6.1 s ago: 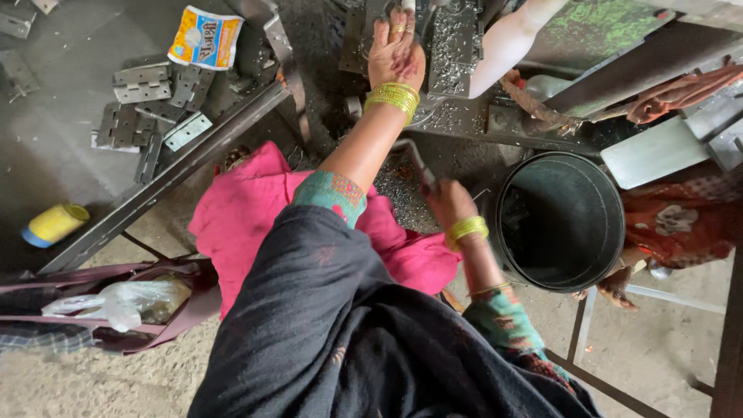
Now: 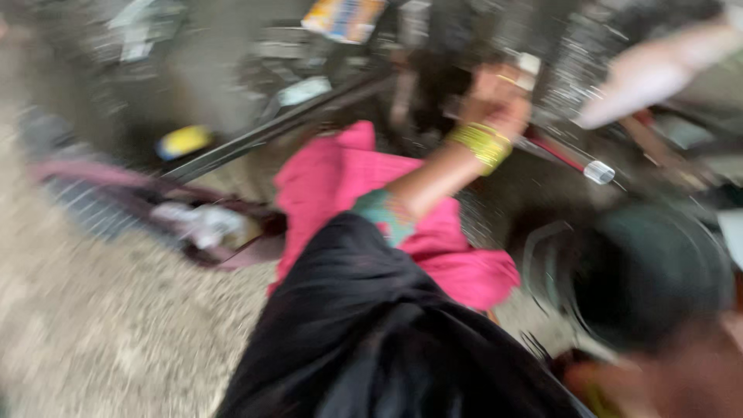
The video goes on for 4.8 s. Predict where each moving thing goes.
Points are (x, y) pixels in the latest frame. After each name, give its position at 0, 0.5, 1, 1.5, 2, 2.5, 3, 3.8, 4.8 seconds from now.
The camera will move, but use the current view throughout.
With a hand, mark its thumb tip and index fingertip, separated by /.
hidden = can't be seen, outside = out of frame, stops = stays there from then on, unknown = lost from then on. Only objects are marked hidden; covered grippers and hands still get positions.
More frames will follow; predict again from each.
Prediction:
bent metal lever handle: (557, 153) (525, 144) (498, 172) (490, 183) (497, 177) (497, 184) (503, 115) (532, 144) (501, 184)
shiny steel hinge: (304, 91) (304, 91) (304, 91) (304, 91) (304, 91) (304, 91) (336, 85) (395, 74) (534, 40)
left hand: (516, 101)/(519, 86) (510, 71)/(516, 52) (495, 72)/(502, 62) (508, 56)/(511, 43) (507, 52)/(513, 37) (496, 63)/(508, 28) (296, 17)/(285, 26) (373, 78)/(385, 55) (521, 62)/(521, 41)
right hand: (569, 308)/(639, 291) (543, 172)/(557, 158) (500, 203)/(515, 201) (487, 205)/(504, 208) (493, 204)/(509, 207) (496, 210)/(511, 211) (533, 125)/(550, 112) (532, 157)/(550, 149) (489, 198)/(504, 208)

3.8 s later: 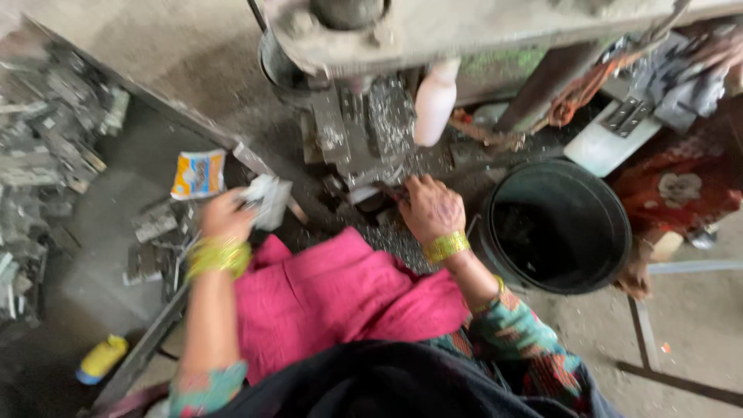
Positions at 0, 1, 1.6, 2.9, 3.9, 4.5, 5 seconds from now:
bent metal lever handle: (392, 194) (406, 225) (408, 227) (410, 227) (397, 199) (394, 192) (407, 223)
shiny steel hinge: (267, 201) (355, 122) hidden hidden (373, 169) (366, 142) hidden
left hand: (254, 210)/(255, 190) (359, 137)/(350, 124) (359, 147)/(359, 136) (357, 136)/(352, 116) (371, 177)/(373, 165) (363, 161)/(359, 155) (355, 138)/(349, 121)
right hand: (402, 201)/(410, 188) (407, 240)/(424, 239) (409, 239)/(424, 240) (413, 244)/(429, 244) (413, 191)/(419, 168) (406, 193)/(411, 174) (409, 237)/(423, 232)

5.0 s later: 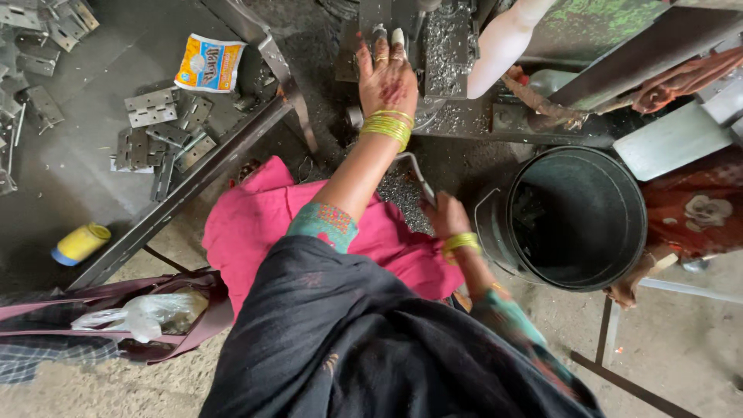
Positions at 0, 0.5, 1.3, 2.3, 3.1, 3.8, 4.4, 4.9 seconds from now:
bent metal lever handle: (423, 183) (425, 186) (437, 171) (427, 142) (429, 145) (424, 179) (428, 170) (430, 164)
steel hinge: (151, 108) (151, 108) (151, 108) (168, 101) (412, 58) hidden hidden hidden
left hand: (392, 70)/(390, 48) (404, 60)/(396, 37) (391, 87)/(381, 58) (166, 106)/(166, 103) (400, 78)/(391, 62) (400, 76)/(397, 54) (395, 63)/(395, 34) (400, 54)/(402, 30)
right hand: (419, 198)/(435, 197) (427, 199)/(441, 200) (443, 194)/(455, 185) (449, 150)/(454, 139) (441, 153)/(447, 138) (426, 198)/(440, 200) (430, 190)/(448, 189) (433, 188)/(449, 188)

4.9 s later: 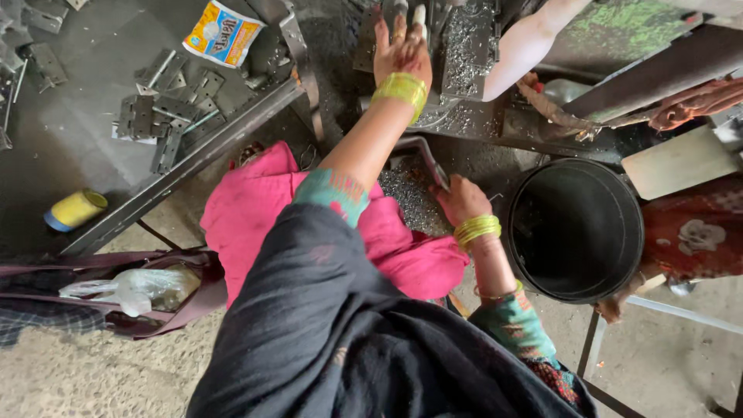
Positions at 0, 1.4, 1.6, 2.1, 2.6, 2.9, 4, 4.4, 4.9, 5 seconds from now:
bent metal lever handle: (434, 167) (435, 151) (433, 152) (431, 148) (434, 149) (436, 150) (432, 132) (434, 140) stops
steel hinge: hidden (418, 70) (418, 66) (413, 66) (417, 64) (418, 61) (422, 47) (421, 49) stops
left hand: (415, 52)/(419, 28) (406, 89)/(407, 64) (406, 87)/(405, 65) (401, 78)/(400, 59) (405, 78)/(403, 59) (405, 82)/(402, 65) (410, 61)/(409, 36) (409, 68)/(406, 53) (409, 69)/(410, 48) (406, 76)/(408, 55)
right hand: (435, 191)/(451, 194) (455, 140)/(469, 132) (454, 146)/(464, 136) (446, 146)/(457, 139) (451, 150)/(460, 141) (451, 145)/(461, 140) (449, 134)/(455, 126) (449, 140)/(457, 133) (451, 147)/(459, 141) (451, 147)/(459, 141)

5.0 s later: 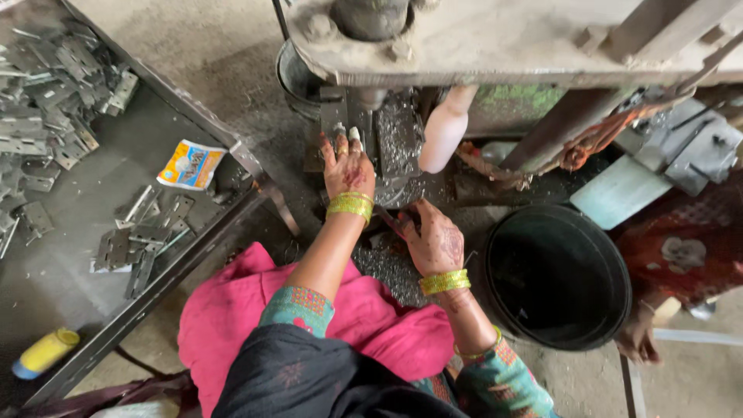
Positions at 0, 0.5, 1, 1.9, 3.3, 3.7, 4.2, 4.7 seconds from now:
bent metal lever handle: (390, 221) (393, 219) (388, 206) (389, 214) (398, 237) (402, 250) (404, 241) (404, 248)
left hand: (356, 166)/(354, 149) (362, 160)/(359, 146) (359, 148)/(354, 126) (359, 155)/(355, 143) (358, 150)/(354, 136) (361, 146)/(357, 130) (363, 140)/(354, 123) (358, 141)/(350, 124)
right hand: (404, 219)/(411, 212) (405, 217)/(413, 208) (404, 211)/(405, 194) (404, 218)/(412, 208) (405, 260)/(420, 253) (405, 266)/(420, 264) (411, 261)/(423, 256) (405, 266)/(422, 265)

